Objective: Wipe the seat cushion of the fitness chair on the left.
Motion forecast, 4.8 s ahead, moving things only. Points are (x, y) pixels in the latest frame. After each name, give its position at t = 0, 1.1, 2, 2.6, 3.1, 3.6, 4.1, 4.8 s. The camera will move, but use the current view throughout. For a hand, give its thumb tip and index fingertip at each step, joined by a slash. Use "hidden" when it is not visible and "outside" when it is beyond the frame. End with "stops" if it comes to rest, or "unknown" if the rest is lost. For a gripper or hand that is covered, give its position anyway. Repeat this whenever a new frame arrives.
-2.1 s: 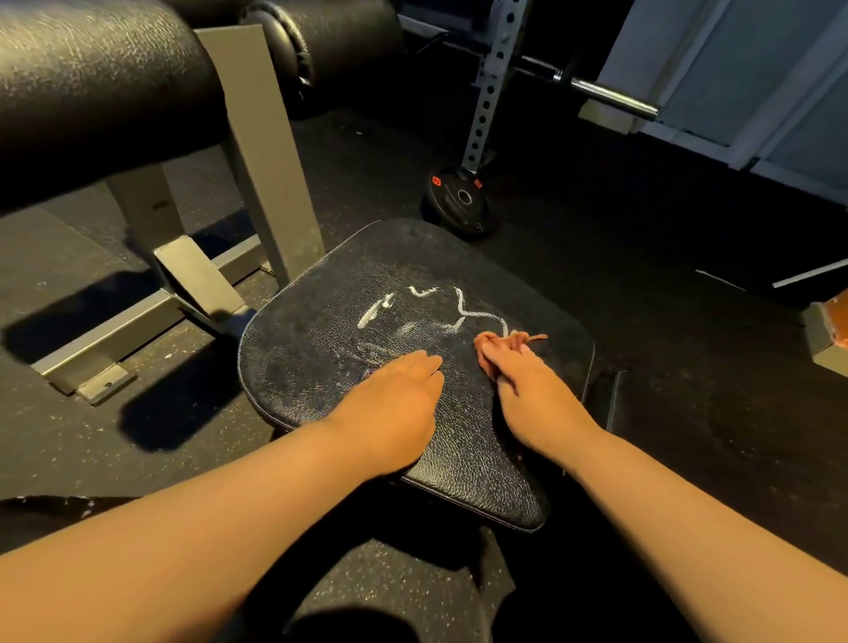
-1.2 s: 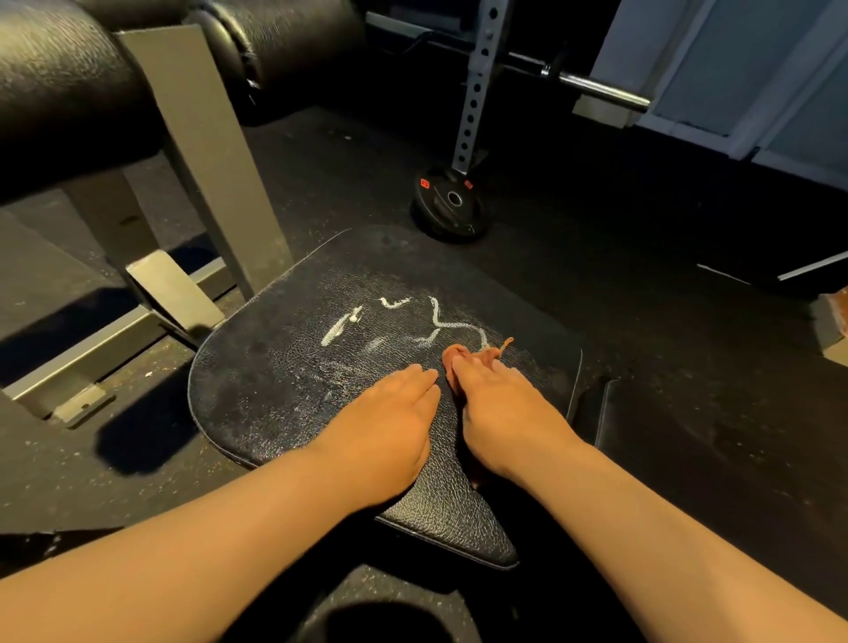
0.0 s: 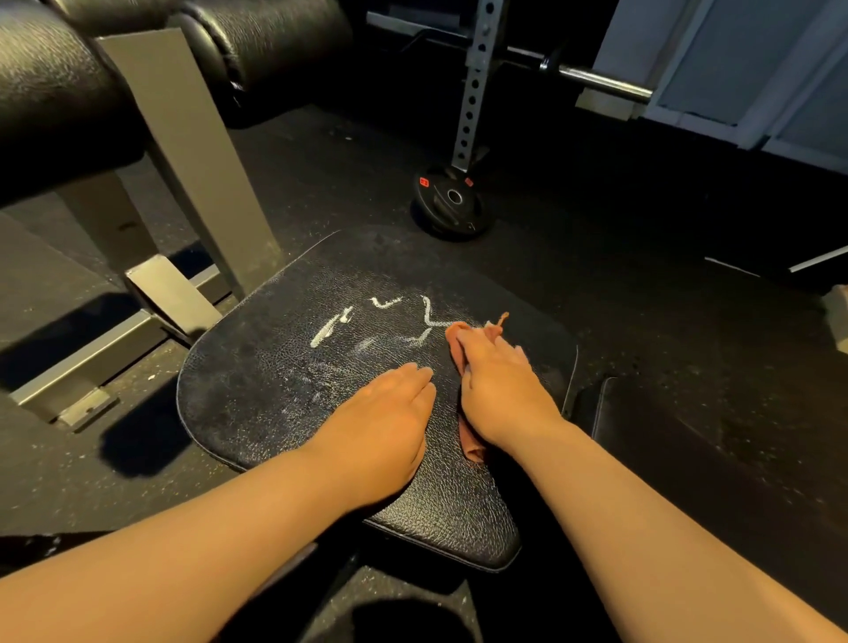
orange cleaning cloth: (465, 345) (405, 363) (352, 358) (391, 332) (339, 356) (349, 351) (343, 345) (310, 360)
left hand: (424, 423)/(436, 373) (388, 431)/(397, 389) (324, 406)/(327, 353) (339, 433)/(336, 406) (340, 424)/(342, 403) (241, 410)/(244, 393) (242, 423)/(251, 387) (306, 416)/(316, 361)
right hand: (476, 371)/(455, 348) (424, 396)/(388, 357) (383, 387)/(347, 360) (400, 379)/(378, 352) (378, 398)/(333, 360) (383, 385)/(349, 352) (354, 391)/(327, 346) (350, 403)/(300, 384)

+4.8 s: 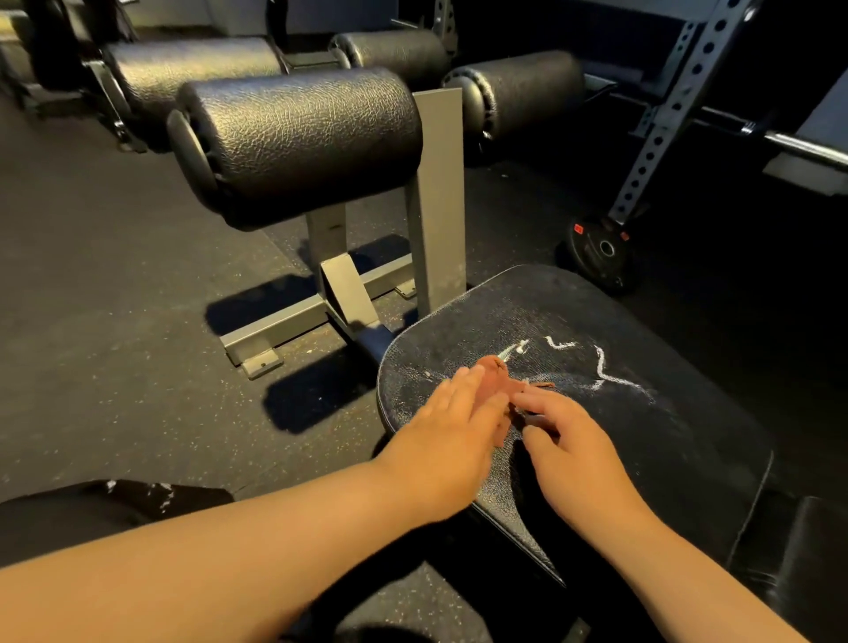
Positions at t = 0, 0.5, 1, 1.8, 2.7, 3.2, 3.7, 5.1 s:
orange cleaning cloth: (494, 381) (506, 386) (496, 374) (527, 390) (527, 393) (525, 396) (529, 392) (594, 386)
left hand: (481, 430)/(498, 383) (470, 406)/(489, 367) (474, 388)/(460, 372) (500, 437)/(537, 399) (502, 422)/(542, 404) (495, 427)/(541, 400) (523, 449)/(550, 398) (517, 427)/(532, 381)
right hand: (530, 432)/(498, 402) (555, 422)/(533, 391) (550, 429)/(530, 402) (552, 434)/(520, 418) (555, 436)/(526, 422) (553, 433)/(532, 418) (552, 416)/(536, 422) (590, 406)/(588, 373)

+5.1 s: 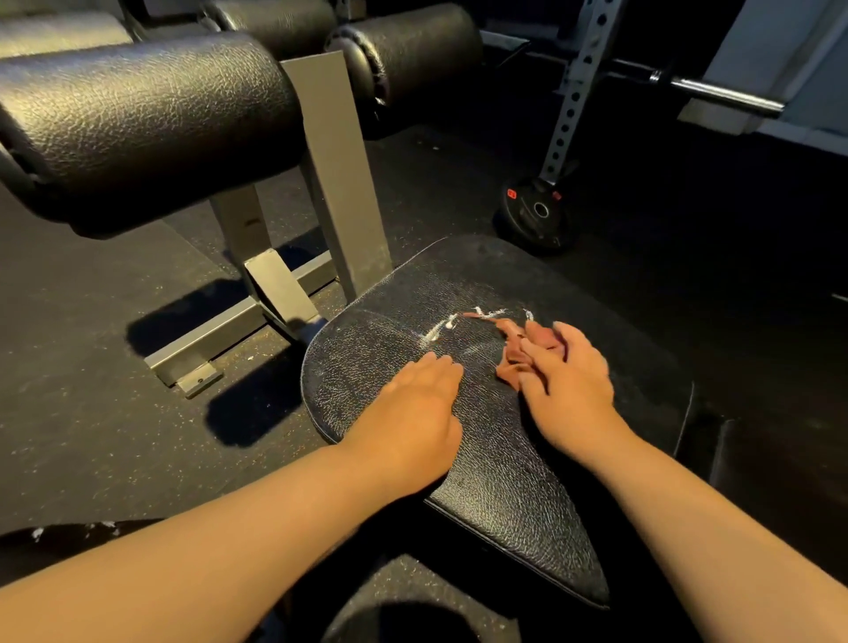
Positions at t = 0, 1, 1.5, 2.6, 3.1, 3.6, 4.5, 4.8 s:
orange cleaning cloth: (525, 350) (522, 342) (507, 346) (505, 356) (517, 383) (535, 389) (514, 368) (532, 367)
left hand: (449, 406)/(461, 356) (469, 403)/(477, 360) (475, 404)/(482, 351) (474, 407)/(482, 368) (473, 408)/(480, 381) (463, 396)/(460, 360) (467, 399)/(464, 352) (465, 401)/(466, 352)
right hand: (523, 371)/(519, 338) (534, 374)/(498, 344) (528, 372)/(490, 344) (524, 375)/(508, 375) (556, 357)/(541, 346) (558, 360)/(555, 339) (534, 378)/(512, 370) (553, 368)/(532, 352)

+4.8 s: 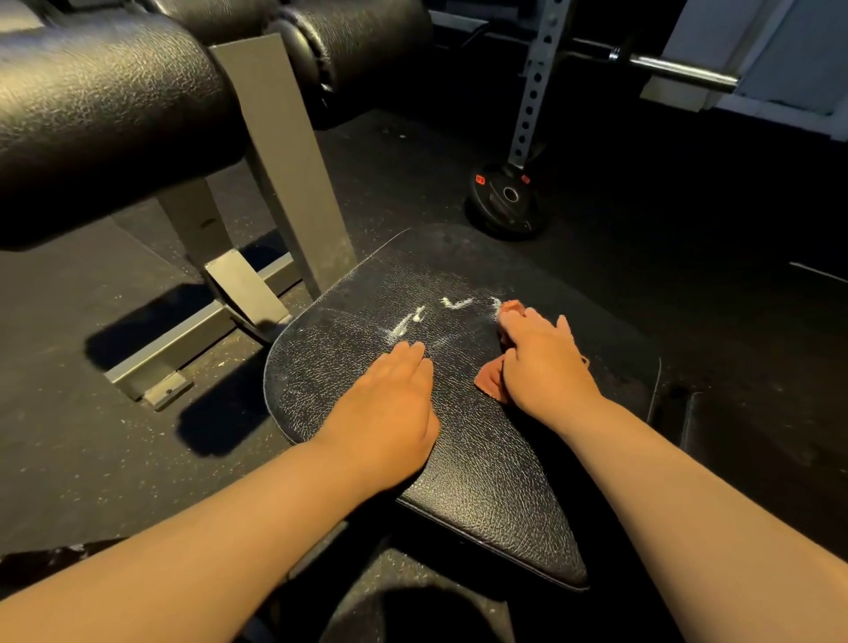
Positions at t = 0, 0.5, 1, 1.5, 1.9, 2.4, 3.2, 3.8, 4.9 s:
orange cleaning cloth: (501, 355) (490, 356) (483, 350) (501, 352) (499, 361) (536, 360) (524, 341) (457, 335) (441, 328)
left hand: (433, 395)/(433, 345) (429, 398)/(431, 346) (429, 398)/(431, 345) (433, 397)/(432, 344) (437, 398)/(431, 344) (440, 398)/(433, 350) (422, 405)/(426, 351) (399, 405)/(409, 352) (397, 400)/(406, 347)
right hand: (521, 354)/(501, 340) (508, 342)/(483, 320) (497, 343)/(479, 335) (520, 334)/(512, 333) (500, 350)/(511, 349) (527, 360)/(542, 359) (522, 344)/(530, 331) (464, 332)/(451, 322) (449, 334)/(431, 322)

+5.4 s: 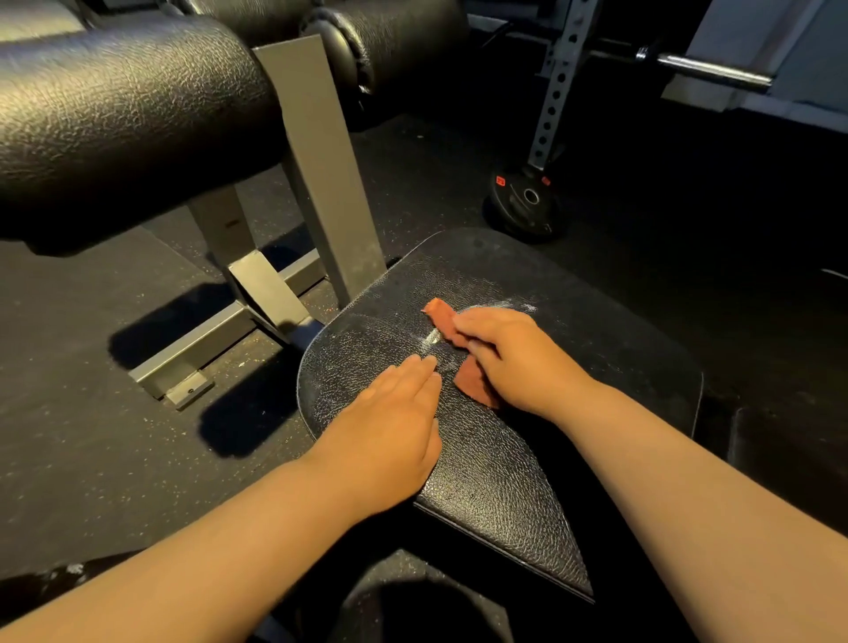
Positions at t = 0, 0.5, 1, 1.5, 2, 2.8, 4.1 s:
orange cleaning cloth: (461, 347) (467, 340) (441, 345) (428, 367) (456, 360) (444, 369) (469, 360)
left hand: (438, 414)/(441, 358) (420, 403)/(416, 347) (413, 402)/(404, 345) (414, 405)/(404, 347) (417, 403)/(405, 346) (412, 390)/(401, 333) (419, 391)/(404, 342)
right hand: (472, 343)/(454, 342) (478, 345)/(472, 345) (457, 362)/(436, 345) (439, 374)/(417, 345) (458, 351)/(452, 322) (477, 371)/(438, 337) (456, 345)/(473, 322)

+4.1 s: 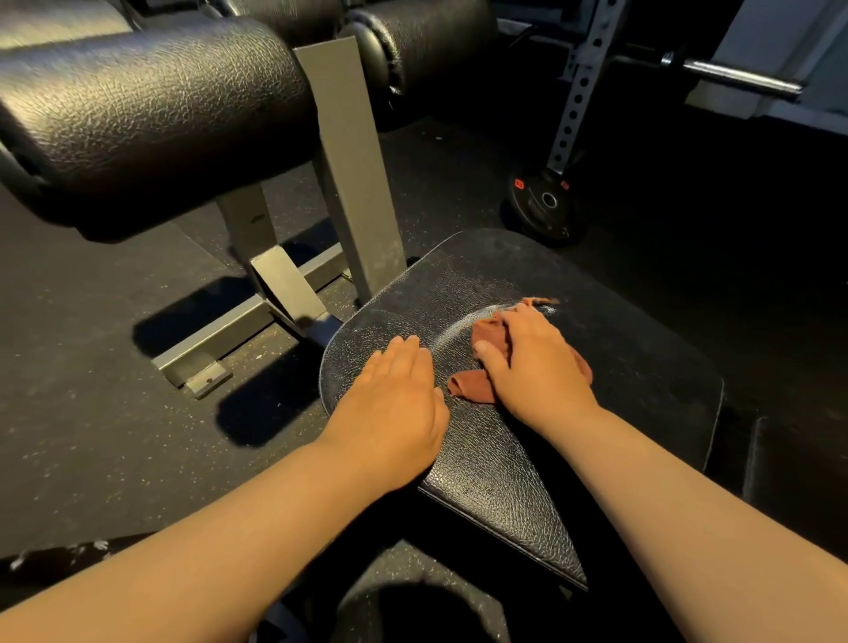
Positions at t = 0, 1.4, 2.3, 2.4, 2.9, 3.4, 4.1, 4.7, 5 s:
orange cleaning cloth: (488, 358) (484, 362) (549, 370) (521, 380) (574, 376) (606, 369) (528, 343) (488, 316) (519, 365)
left hand: (439, 385)/(425, 338) (437, 399)/(426, 336) (501, 423)/(502, 357) (507, 430)/(512, 367) (537, 429)/(541, 371) (549, 435)/(551, 370) (500, 410)/(499, 357) (498, 379)/(489, 317) (536, 397)/(516, 339)
right hand: (476, 342)/(492, 321) (491, 345)/(477, 316) (559, 361)/(558, 333) (523, 382)/(513, 346) (587, 371)/(575, 348) (621, 360)/(613, 349) (540, 331)/(529, 311) (485, 346)/(456, 338) (625, 350)/(593, 328)

